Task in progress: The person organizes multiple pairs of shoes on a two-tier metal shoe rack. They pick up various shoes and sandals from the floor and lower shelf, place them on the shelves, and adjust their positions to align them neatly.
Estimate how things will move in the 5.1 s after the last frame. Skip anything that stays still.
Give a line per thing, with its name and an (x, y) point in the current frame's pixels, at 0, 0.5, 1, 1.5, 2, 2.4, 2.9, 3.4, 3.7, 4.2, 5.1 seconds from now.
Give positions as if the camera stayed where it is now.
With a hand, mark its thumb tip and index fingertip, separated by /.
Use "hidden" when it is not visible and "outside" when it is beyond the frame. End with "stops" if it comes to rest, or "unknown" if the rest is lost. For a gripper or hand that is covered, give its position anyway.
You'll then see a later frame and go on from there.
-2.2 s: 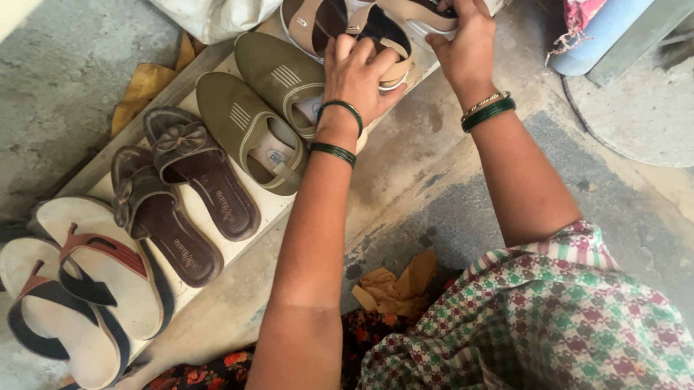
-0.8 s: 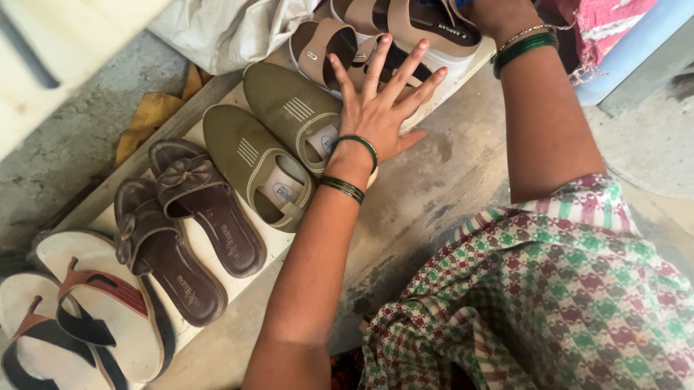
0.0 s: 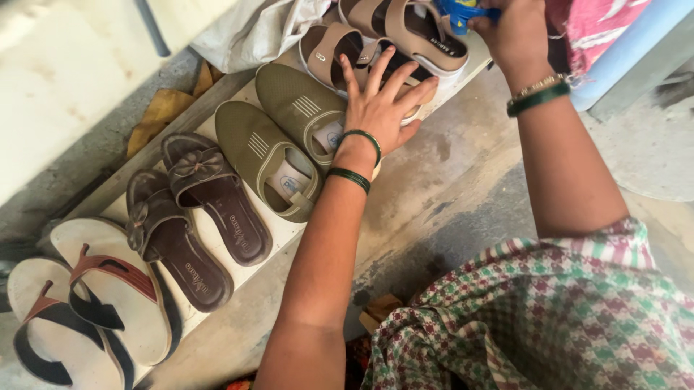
tan sandal with white sole: (363, 63) (372, 72) (373, 77) (368, 77) (372, 75) (379, 92) stops
tan sandal with white sole: (412, 30) (412, 30) (412, 30) (416, 44) (436, 45) stops
small blue child's clog: (460, 12) (485, 6) (488, 157) (460, 158) (460, 158) (460, 158) (434, 187) (379, 242) (338, 269) (321, 283) (291, 271)
small blue child's clog: hidden outside (541, 153) (540, 156) (540, 156) (531, 160) (526, 158) (464, 245) (407, 298) (346, 312) (361, 256)
left hand: (416, 121)/(435, 81) (409, 124)/(424, 82) (411, 125)/(411, 87) (413, 123)/(404, 87) (415, 125)/(408, 90) (476, 159)/(483, 120) (431, 200)/(437, 186) (375, 256)/(380, 242) (330, 290)/(338, 276) (311, 307)/(319, 294) (327, 303)/(315, 302)
right hand: (473, 27)/(488, 6) (507, 57)/(518, 45) (498, 188)/(516, 165) (416, 87)/(460, 31) (439, 93)/(478, 24) (506, 154)/(543, 117) (491, 167)/(534, 135) (435, 224)/(475, 187) (388, 268)/(428, 234) (351, 293)/(364, 254) (354, 267)/(386, 236)

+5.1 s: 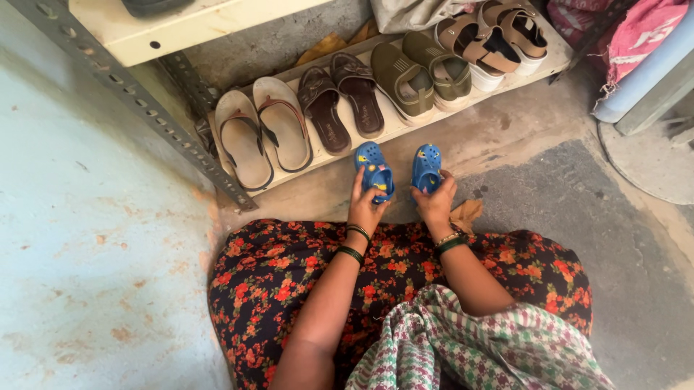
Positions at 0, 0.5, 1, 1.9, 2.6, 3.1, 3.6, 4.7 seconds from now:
black lace-up shoe: hidden hidden outside outside outside outside outside (552, 132)
black lace-up shoe: hidden hidden outside outside outside outside outside (573, 116)
left hand: (391, 203)/(384, 197) (396, 201)/(393, 181) (292, 18)/outside outside outside outside outside (532, 160)/(572, 105)
right hand: (413, 189)/(443, 171) (413, 193)/(442, 173) (391, 157)/(409, 126) outside unknown

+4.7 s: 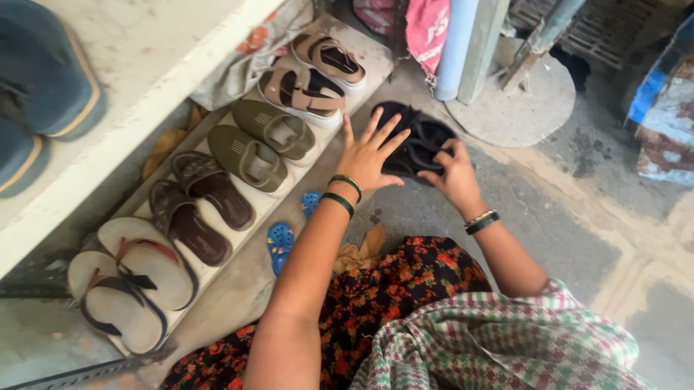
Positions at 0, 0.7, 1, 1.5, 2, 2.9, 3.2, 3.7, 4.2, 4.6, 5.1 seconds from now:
black lace-up shoe: (403, 155) (379, 184) stops
black lace-up shoe: (418, 128) (388, 160) stops
navy blue flip-flop: (13, 152) (13, 152) (13, 152) (15, 92) (129, 29) (152, 4) outside (135, 9) (133, 16) (123, 16) (120, 33)
navy blue flip-flop: (49, 70) (49, 70) (49, 70) (161, 1) outside outside outside outside outside outside outside
left hand: (401, 185)/(408, 127) (271, 76)/(221, 4) (85, 107)/outside (111, 101)/(35, 55) (213, 17)/(174, 18) outside outside (234, 28)/(188, 3) (224, 44)/(187, 11) (209, 45)/(177, 15) (220, 47)/outside
right hand: (422, 178)/(439, 163) (318, 134)/(316, 100) (142, 135)/(120, 82) (220, 36)/outside (238, 11)/outside unknown

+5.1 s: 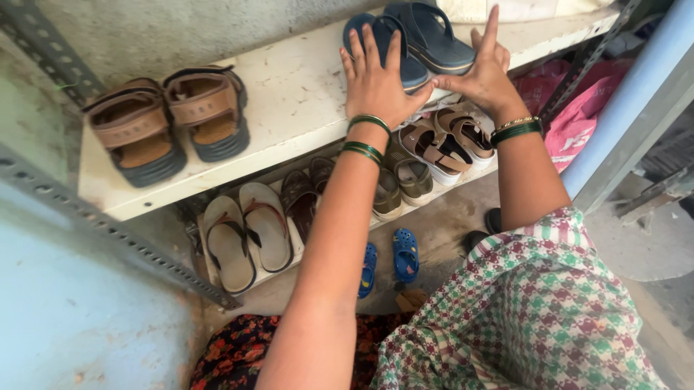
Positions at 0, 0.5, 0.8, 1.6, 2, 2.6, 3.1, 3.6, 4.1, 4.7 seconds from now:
black lace-up shoe: (493, 220) (493, 220) (493, 220) (493, 220) (493, 220) (493, 220) (493, 220) (493, 220) (493, 220) (523, 236)
navy blue flip-flop: (385, 52) (383, 55) (377, 83) stops
navy blue flip-flop: (430, 38) (432, 41) (426, 64) stops
brown strapped sandal: (134, 131) (134, 131) (134, 131) (129, 110) (170, 102) (255, 97) (260, 100) (261, 102) (249, 120) (249, 120)
brown strapped sandal: (207, 112) (207, 112) (207, 112) (189, 105) (303, 90) (317, 93) (314, 99) (308, 110) (294, 154) (294, 154)
left hand: (429, 83)/(394, 31) (434, 87)/(396, 31) (426, 115)/(404, 48) (191, 150)/(107, 77) (236, 138)/(177, 94) (304, 131)/(261, 84) (308, 136)/(269, 87) (311, 136)/(270, 85) (373, 193)/(340, 150) (482, 283)/(474, 243)
right hand: (432, 89)/(501, 13) (435, 82)/(506, 19) (443, 68)/(530, 20) (226, 141)/(222, 72) (342, 123)/(352, 55) (345, 126)/(354, 64) (331, 115)/(382, 38) (331, 123)/(382, 49) (413, 178)/(453, 135) (541, 259)/(559, 248)

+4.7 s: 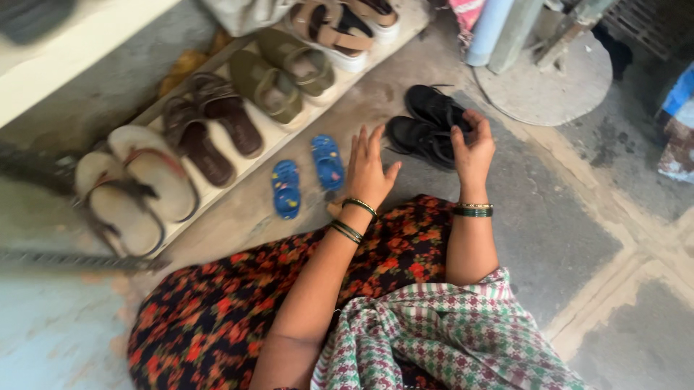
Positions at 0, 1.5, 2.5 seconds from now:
black lace-up shoe: (420, 142) (410, 145) outside
black lace-up shoe: (439, 109) (461, 112) (35, 107)
left hand: (399, 165)/(381, 126) (427, 182)/(416, 172) outside
right hand: (453, 125)/(469, 108) (456, 141)/(469, 136) (243, 145)/(253, 131)

